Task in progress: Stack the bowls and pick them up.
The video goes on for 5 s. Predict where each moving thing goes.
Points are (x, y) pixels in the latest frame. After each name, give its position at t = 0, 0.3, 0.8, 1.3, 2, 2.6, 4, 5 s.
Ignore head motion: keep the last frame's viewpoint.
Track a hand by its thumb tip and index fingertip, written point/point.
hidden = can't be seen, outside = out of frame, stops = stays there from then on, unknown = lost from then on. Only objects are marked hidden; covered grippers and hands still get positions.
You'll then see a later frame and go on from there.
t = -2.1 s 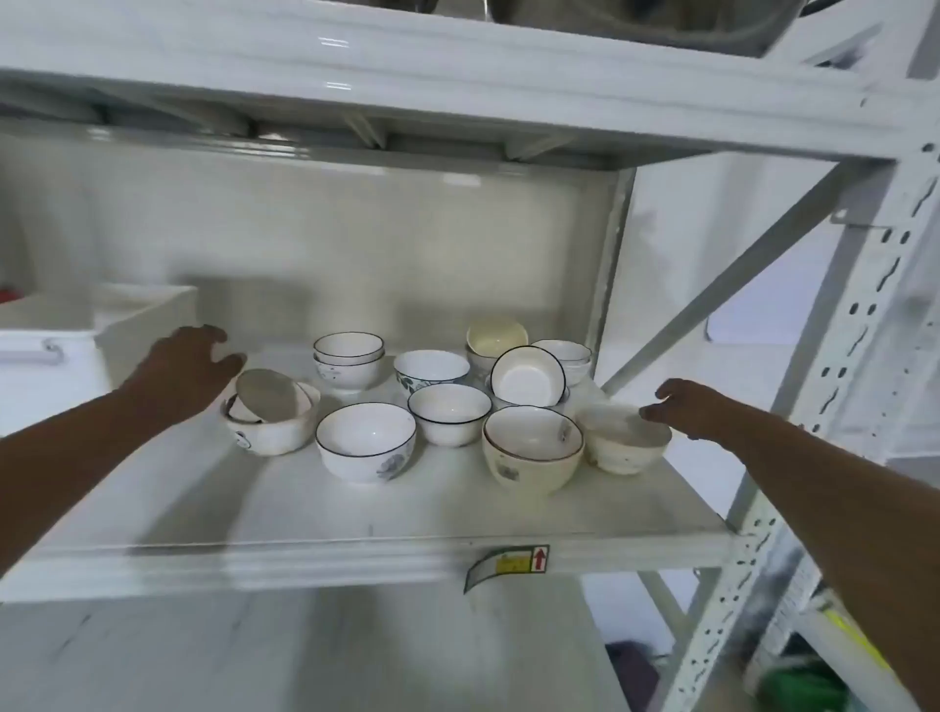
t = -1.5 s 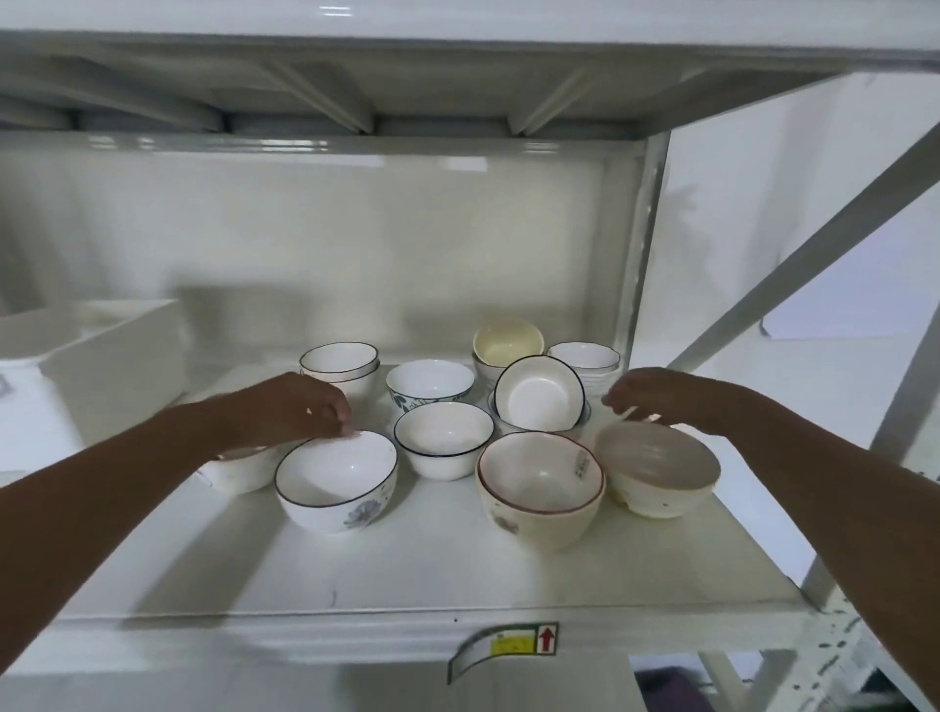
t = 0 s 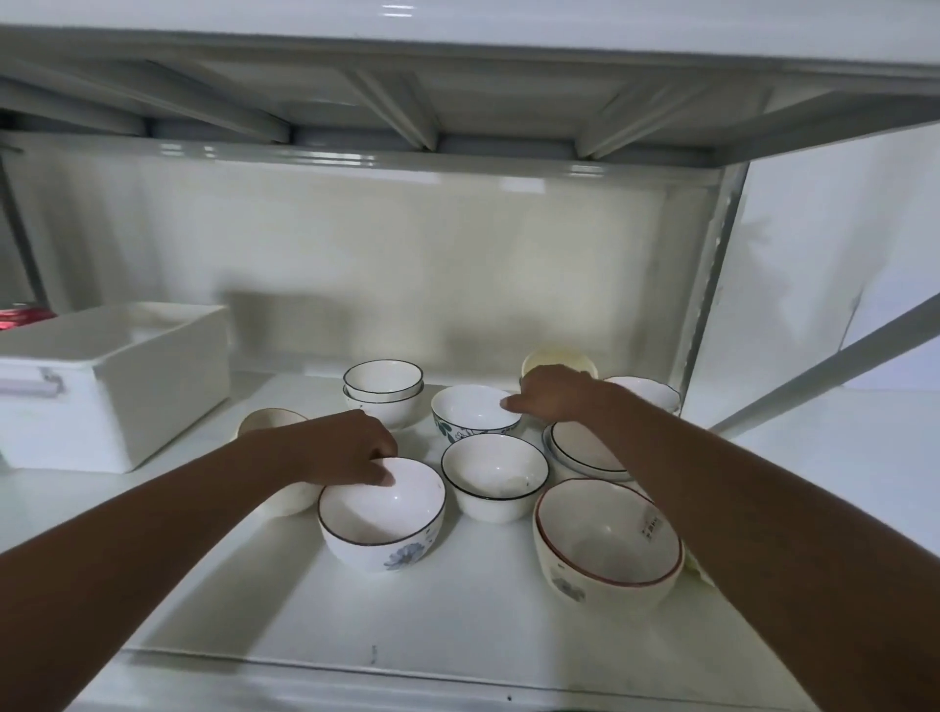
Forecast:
white bowl with green leaf pattern: (474, 413) (470, 413) (504, 375) (480, 392) (471, 427) (460, 436) stops
dark-rimmed white bowl with blue motif: (382, 514) (386, 514) (387, 516) (392, 511) (446, 375) (473, 405) stops
plain white bowl with black rim: (495, 476) (495, 476) (495, 476) (495, 476) (495, 476) (495, 476) (443, 483) (389, 485)
left hand: (392, 472)/(367, 470) (392, 470)/(368, 471) (391, 472)/(368, 472) (389, 473)/(366, 477) (414, 361)/(401, 364) (427, 380)/(431, 372) (274, 408)/(251, 421) (250, 449)/(263, 457)
right hand: (502, 401)/(532, 415) (510, 414)/(513, 420) (551, 383)/(549, 391) (532, 396)/(533, 407) (513, 399)/(516, 410) (508, 411)/(539, 422) (473, 461)/(488, 450) (425, 455)/(442, 483)

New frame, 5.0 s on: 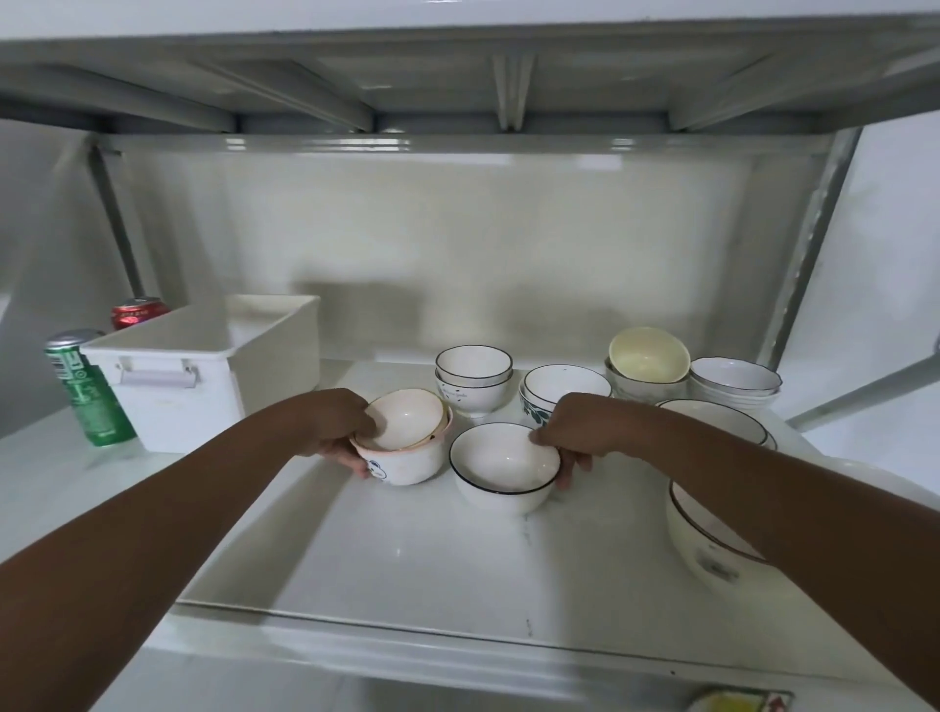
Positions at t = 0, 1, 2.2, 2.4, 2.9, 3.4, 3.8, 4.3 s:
nested orange-rimmed bowls: (404, 436) (512, 439) (442, 417) stops
plain white bowl with black rim: (505, 467) (500, 483) (440, 458) (440, 457) (454, 458) stops
cream bowl with red rim: (717, 543) (717, 543) (717, 543) (717, 543) (717, 543) (692, 523) (613, 492) (571, 474)
cream bowl with yellow rim: (881, 479) (881, 479) (883, 518) (874, 516) (867, 515) (864, 523) (822, 526) (744, 524)
left hand: (365, 433)/(373, 441) (458, 428)/(454, 427) (406, 422)/(412, 436) (420, 422)/(412, 437) (634, 412)/(610, 424) (638, 499)/(649, 513) (571, 473)/(594, 484) (527, 461)/(538, 476)
right hand: (536, 438)/(558, 466) (730, 381)/(727, 412) (889, 499)/(882, 508) (882, 501)/(863, 507) (860, 490)/(862, 502) (861, 499)/(881, 509) (823, 506)/(828, 523) (741, 496)/(733, 519)

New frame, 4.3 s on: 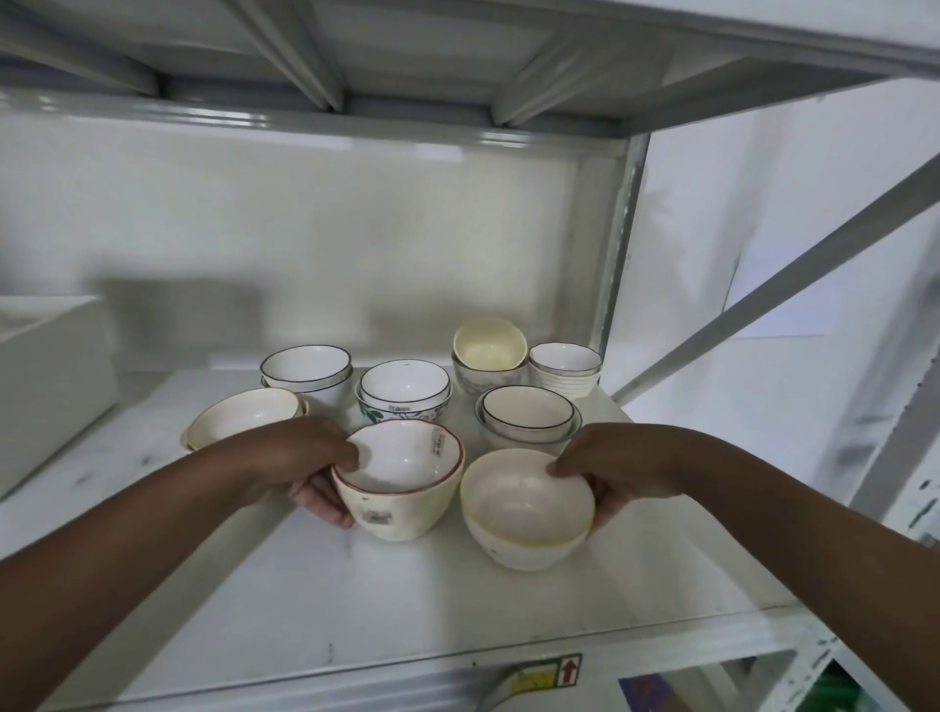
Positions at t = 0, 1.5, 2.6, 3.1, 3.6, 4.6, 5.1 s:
nested orange-rimmed bowls: (242, 420) (242, 420) (242, 420) (242, 420) (246, 432) (243, 432) (255, 440)
plain white bowl with black rim: (218, 484) (218, 484) (218, 484) (218, 484) (225, 489) (229, 484) (238, 496)
cream bowl with red rim: (399, 476) (498, 476) (464, 466) (411, 445) (408, 446) (397, 444) (364, 438)
cream bowl with yellow rim: (527, 508) (496, 538) (462, 530) (410, 502) (405, 505) (391, 500) (358, 494)
left hand: (349, 469)/(362, 483) (443, 465)/(460, 460) (425, 441)/(435, 465) (160, 376)/(163, 398) (224, 424)/(237, 471) (256, 493)/(270, 426) (256, 501)/(282, 431)
right hand: (552, 474)/(549, 496) (534, 467)/(513, 473) (500, 472)/(489, 471) (435, 451)/(436, 451) (441, 434)/(425, 483) (404, 517)/(406, 426) (372, 508)/(363, 420)

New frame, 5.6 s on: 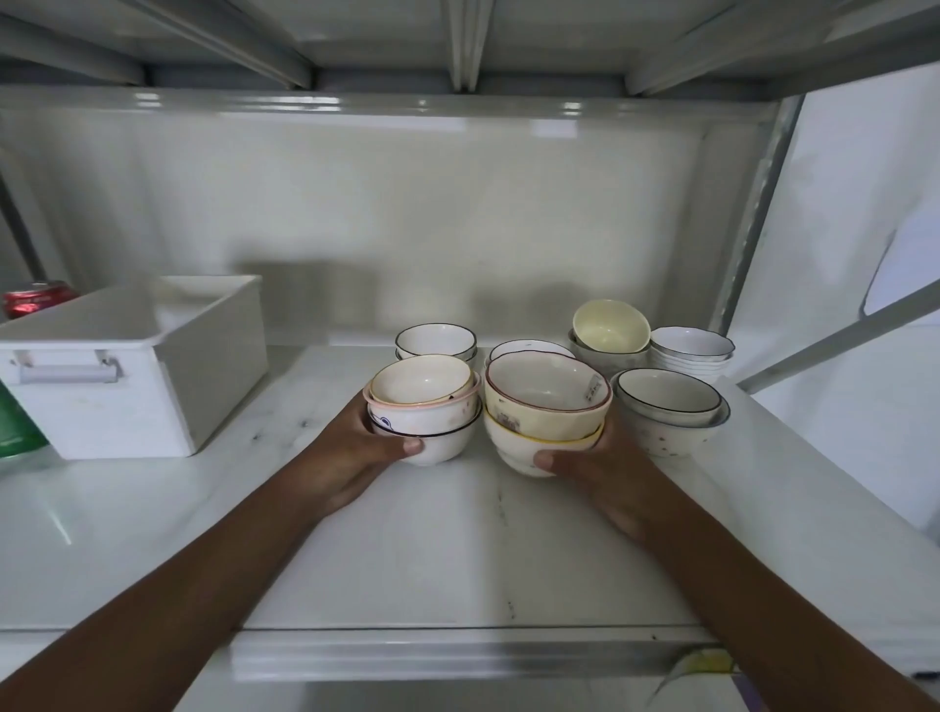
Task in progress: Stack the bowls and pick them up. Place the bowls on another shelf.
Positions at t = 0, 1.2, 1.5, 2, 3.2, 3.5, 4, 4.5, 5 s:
nested orange-rimmed bowls: (421, 393) (549, 323) (721, 380) outside hidden outside outside outside outside
plain white bowl with black rim: (427, 442) (543, 393) (701, 470) outside hidden outside outside outside outside
cream bowl with red rim: (546, 393) (751, 373) outside hidden hidden hidden hidden hidden outside
cream bowl with yellow rim: (540, 449) (710, 458) outside hidden hidden hidden hidden hidden outside
left hand: (426, 454)/(434, 389) (526, 401)/(556, 320) (685, 481)/(719, 366) outside unknown
right hand: (529, 465)/(539, 380) (708, 466)/(756, 368) outside unknown

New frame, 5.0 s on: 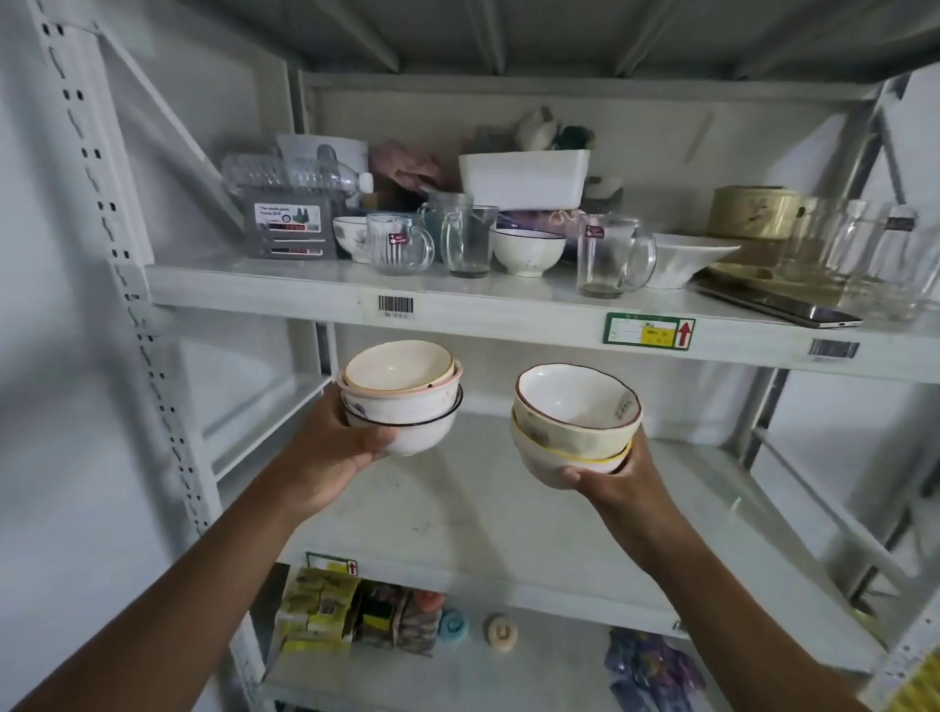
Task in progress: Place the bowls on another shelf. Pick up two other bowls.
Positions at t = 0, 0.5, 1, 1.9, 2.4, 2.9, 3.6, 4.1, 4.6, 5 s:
nested orange-rimmed bowls: (399, 380) (387, 389) (389, 423) (404, 472) (408, 461) (404, 457) (404, 457) hidden hidden hidden
plain white bowl with black rim: (408, 432) (395, 424) (397, 449) (410, 498) (415, 487) (409, 480) (409, 480) hidden hidden hidden
cream bowl with red rim: (577, 408) (511, 380) (468, 412) (451, 439) (455, 430) (446, 433) (446, 433) hidden hidden hidden
cream bowl with yellow rim: (567, 461) (514, 424) (471, 446) (456, 478) (459, 470) (452, 467) (452, 467) hidden hidden hidden
left hand: (403, 439)/(412, 376) (394, 437)/(398, 384) (404, 455)/(381, 424) (413, 503)/(389, 472) (421, 490)/(390, 468) (408, 483)/(380, 469) (311, 452)/(285, 444) (92, 612)/(12, 643) unknown
right hand: (557, 474)/(577, 395) (509, 442)/(531, 395) (464, 465)/(485, 427) (462, 508)/(467, 455) (463, 507)/(475, 462) (459, 474)/(492, 459) (390, 418)/(398, 412) (214, 492)/(210, 485) outside unknown

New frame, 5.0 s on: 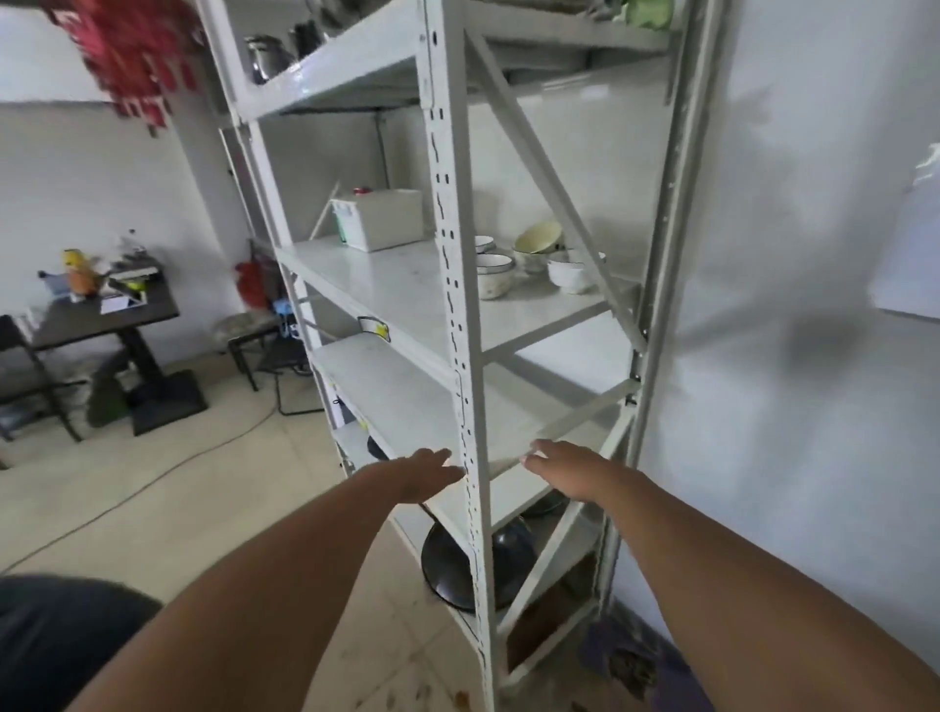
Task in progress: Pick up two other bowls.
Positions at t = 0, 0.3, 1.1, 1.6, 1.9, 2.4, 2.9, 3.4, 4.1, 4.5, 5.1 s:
pair of small dark-rimmed white bowls: (483, 244) (483, 244) (483, 244) (483, 244) (483, 244) (483, 244) (469, 242) (480, 246) (481, 244) (478, 243) (461, 246)
left hand: (460, 470)/(445, 451) (301, 497)/(287, 481) (174, 404)/(169, 404) (245, 304)/(243, 304) (318, 265)/(317, 265) (421, 237)/(424, 239) (441, 242)/(449, 238) (454, 228)/(462, 240) (453, 249)/(467, 237) (449, 250)/(466, 231) (433, 250)/(453, 233)
right hand: (520, 452)/(532, 438) (400, 460)/(410, 446) (262, 371)/(278, 379) (282, 283)/(293, 288) (351, 244)/(359, 244) (457, 220)/(476, 217) (458, 239)/(499, 235) (477, 241)/(494, 257) (452, 262)/(501, 253) (458, 265)/(489, 250) (447, 255)/(475, 240)

